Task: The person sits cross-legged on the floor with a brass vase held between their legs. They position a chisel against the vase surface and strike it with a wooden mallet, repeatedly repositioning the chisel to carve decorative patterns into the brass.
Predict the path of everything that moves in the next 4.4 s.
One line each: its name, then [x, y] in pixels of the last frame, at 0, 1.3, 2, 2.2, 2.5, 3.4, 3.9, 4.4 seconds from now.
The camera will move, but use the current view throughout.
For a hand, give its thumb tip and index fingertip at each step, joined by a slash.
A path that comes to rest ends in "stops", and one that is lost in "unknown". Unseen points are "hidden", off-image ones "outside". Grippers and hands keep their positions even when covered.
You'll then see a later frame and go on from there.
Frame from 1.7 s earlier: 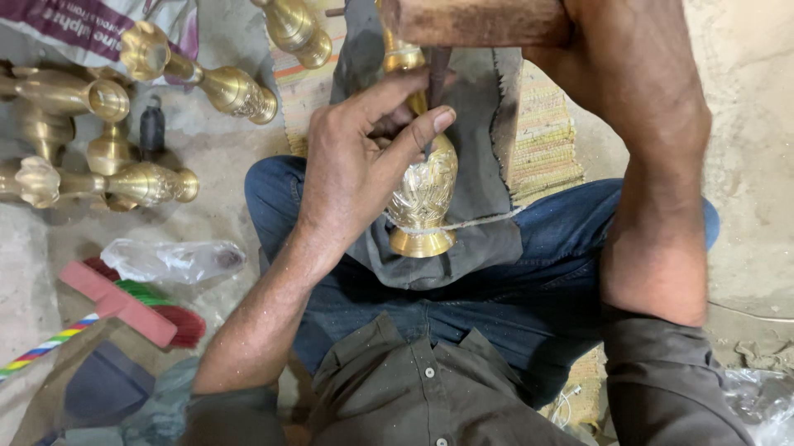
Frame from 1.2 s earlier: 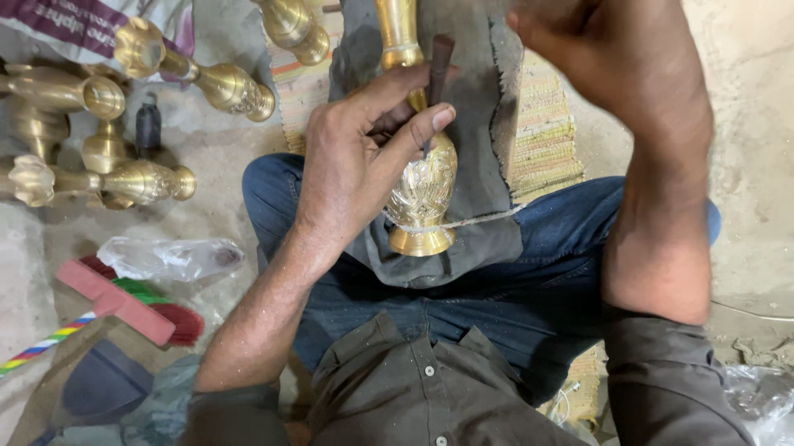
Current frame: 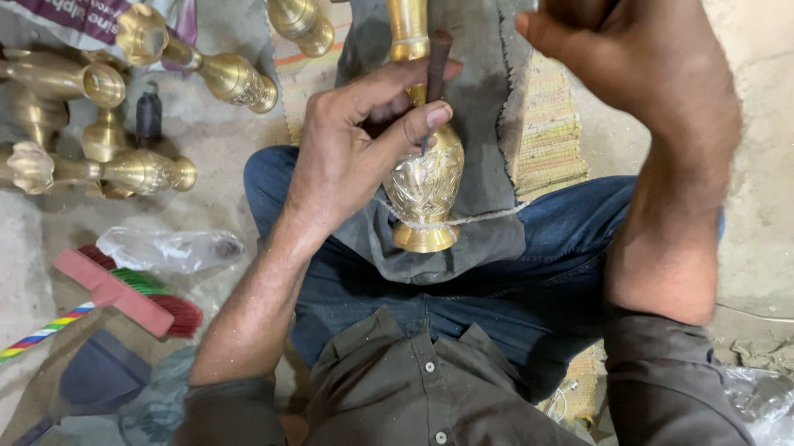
engraved brass vase: [424, 154] [422, 136] [417, 93] [418, 88] [421, 93] [414, 91] [418, 87] [411, 79]
dark metal chisel: [434, 89] [483, 285] [415, 186] [396, 201] [339, 138] [414, 218] [463, 271] [415, 137]
wooden mallet stick: hidden [448, 90] [477, 36] [484, 24] [463, 53] [492, 57] [484, 52] [543, 13]
left hand: [443, 118]/[444, 63] [504, 302]/[501, 267] [447, 192]/[438, 170] [421, 174]/[417, 158] [355, 146]/[345, 123] [393, 371]/[376, 351] [456, 276]/[461, 253] [431, 144]/[408, 115]
right hand: [537, 37]/[566, 42] [440, 154]/[448, 44] [442, 60]/[474, 43] [448, 73]/[476, 35] [429, 122]/[461, 25] [452, 111]/[456, 10] [454, 107]/[457, 17] [521, 57]/outside

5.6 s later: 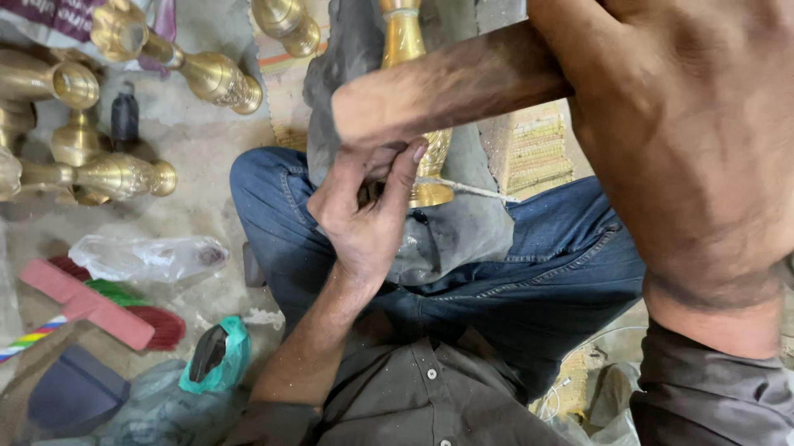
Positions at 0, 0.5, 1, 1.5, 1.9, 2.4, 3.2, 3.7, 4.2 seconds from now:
wooden mallet stick: [509, 72] [476, 93] [477, 107] [458, 110] [458, 116] [446, 153] [509, 69] [512, 86] [549, 61]
left hand: [411, 149]/[392, 142] [403, 162]/[385, 154] [402, 164]/[382, 156] [402, 169]/[387, 160] [399, 172]/[385, 162] [405, 172]/[392, 166] [424, 160]/[418, 129] [431, 154]/[424, 120] [430, 156]/[428, 122]
right hand: [572, 119]/[574, 66] [563, 123]/[565, 72] [555, 125]/[558, 79] [549, 124]/[555, 77] [546, 122]/[554, 81] [547, 126]/[558, 86] [528, 85]/[569, 33] [559, 63]/[560, 41] [528, 80]/[543, 29]

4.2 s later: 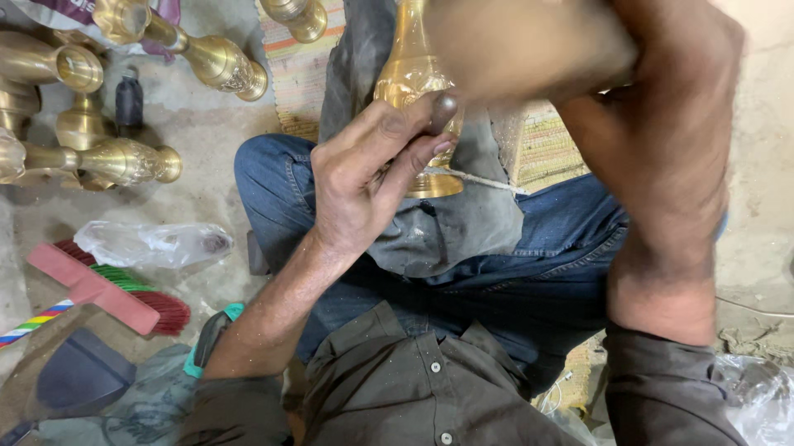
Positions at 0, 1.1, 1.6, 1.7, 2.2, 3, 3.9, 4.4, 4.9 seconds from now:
dark metal chisel: [440, 114] [414, 120] [432, 123] [433, 121] [444, 121] [461, 122] [480, 137] [485, 140] [483, 149]
wooden mallet stick: [564, 47] [542, 12] [662, 38] [636, 29] [529, 68] [593, 75] [593, 108] [594, 115] [602, 116]
left hand: [438, 146]/[437, 110] [429, 149]/[414, 105] [442, 151]/[429, 108] [440, 151]/[427, 109] [442, 149]/[435, 113] [455, 152]/[459, 104] [471, 161]/[500, 111] [472, 165]/[505, 118] [466, 171]/[500, 128]
right hand: [542, 67]/[560, 12] [499, 64]/outside [561, 67]/[589, 19] [571, 71]/[585, 32] [592, 81]/[589, 60] [576, 40]/[602, 46] [588, 51]/[613, 48] [576, 36]/[608, 46] [580, 22]/[613, 40]

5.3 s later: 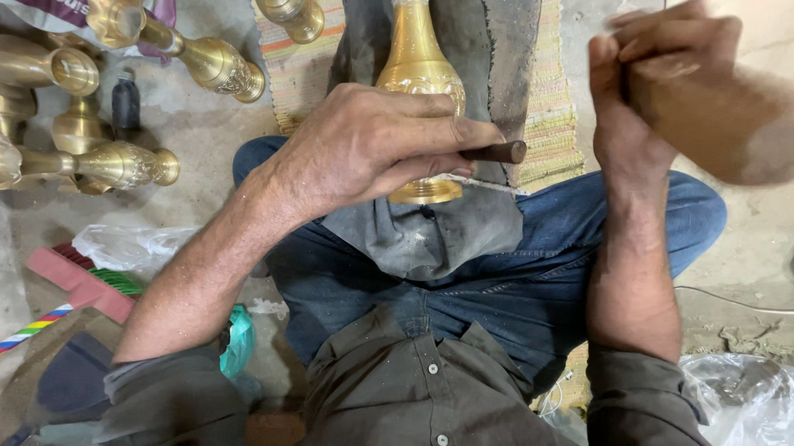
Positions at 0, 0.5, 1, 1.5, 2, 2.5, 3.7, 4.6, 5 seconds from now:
dark metal chisel: [478, 152] [360, 9] [381, 57] [436, 91] [431, 91] [434, 87] [440, 89] [434, 91] [427, 79]
wooden mallet stick: [689, 99] [498, 34] [502, 8] outside [517, 8] outside outside [505, 22] outside
left hand: [464, 177]/[493, 133] [392, 39]/[383, 9] [411, 79]/[390, 42] [444, 115]/[424, 67] [441, 116]/[421, 73] [442, 118]/[425, 76] [444, 120]/[434, 72] [435, 117]/[424, 69] [437, 107]/[420, 54]
right hand: [592, 44]/[614, 49] [467, 105]/[493, 39] [465, 72]/[497, 13] outside [543, 13]/outside [538, 31]/outside [547, 32]/outside [562, 32]/outside [593, 20]/outside

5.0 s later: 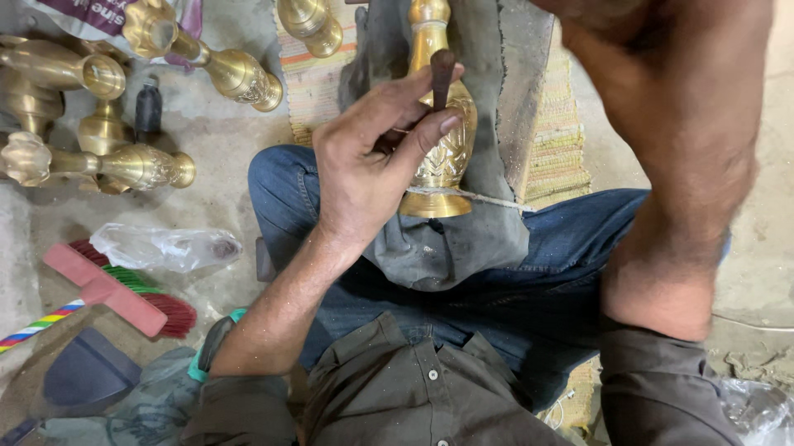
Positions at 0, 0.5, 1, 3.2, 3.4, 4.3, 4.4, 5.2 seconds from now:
dark metal chisel: [440, 97] [447, 90] [449, 99] [422, 103] [417, 120] [420, 121] [420, 119] [448, 108]
wooden mallet stick: [608, 12] [550, 28] [630, 23] [623, 31] [550, 24] [478, 53] [476, 41] [539, 27]
left hand: [449, 124]/[435, 74] [454, 120]/[437, 73] [455, 126]/[443, 85] [447, 131]/[437, 91] [431, 129]/[412, 101] [435, 137]/[413, 142] [434, 141]/[415, 143] [447, 138]/[443, 92]
right hand: [602, 47]/[630, 15] [580, 39]/[614, 10] [597, 40]/[629, 16] outside [628, 13]/outside [567, 59]/[586, 54] [565, 60]/[587, 55] [588, 25]/[631, 36]

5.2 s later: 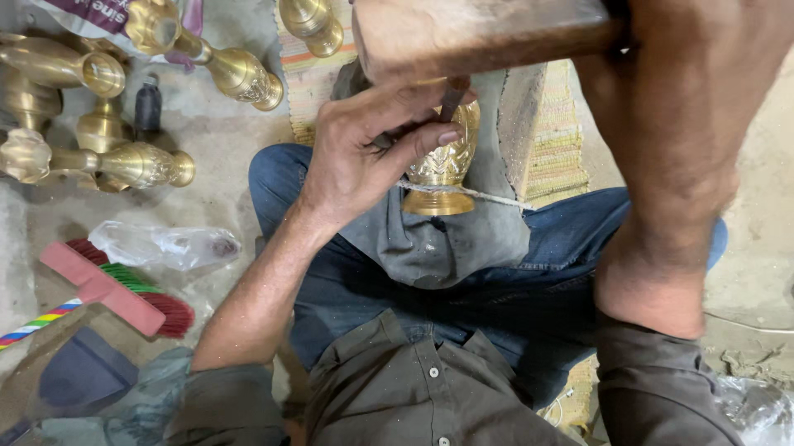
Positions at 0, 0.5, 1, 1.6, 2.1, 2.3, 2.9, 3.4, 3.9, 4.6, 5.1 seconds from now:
dark metal chisel: [449, 107] [445, 114] [447, 107] [416, 93] [441, 88] [448, 83] [459, 80] [468, 92] [482, 101] [448, 71] [442, 76]
wooden mallet stick: [540, 27] [510, 46] [546, 36] [524, 38] [537, 27] [547, 27] [570, 32] [589, 36] [670, 64] [696, 55] hidden
left hand: [448, 137]/[444, 91] [450, 139]/[447, 93] [448, 140]/[444, 98] [434, 116]/[429, 88] [453, 116]/[445, 69] [458, 109]/[452, 60] [463, 113]/[455, 68] [468, 121]/[471, 76] [477, 133]/[480, 89] [461, 116]/[465, 72] [459, 105]/[445, 62]
right hand: [588, 26]/[630, 36] [547, 61]/[573, 16] [567, 53]/[557, 8] [572, 62]/[583, 21] [599, 46]/[614, 37] [622, 35]/[629, 44] [591, 44]/[620, 69] [603, 73]/[627, 90] [612, 95]/[635, 99] [631, 84]/[673, 85] [613, 37]/[661, 25]

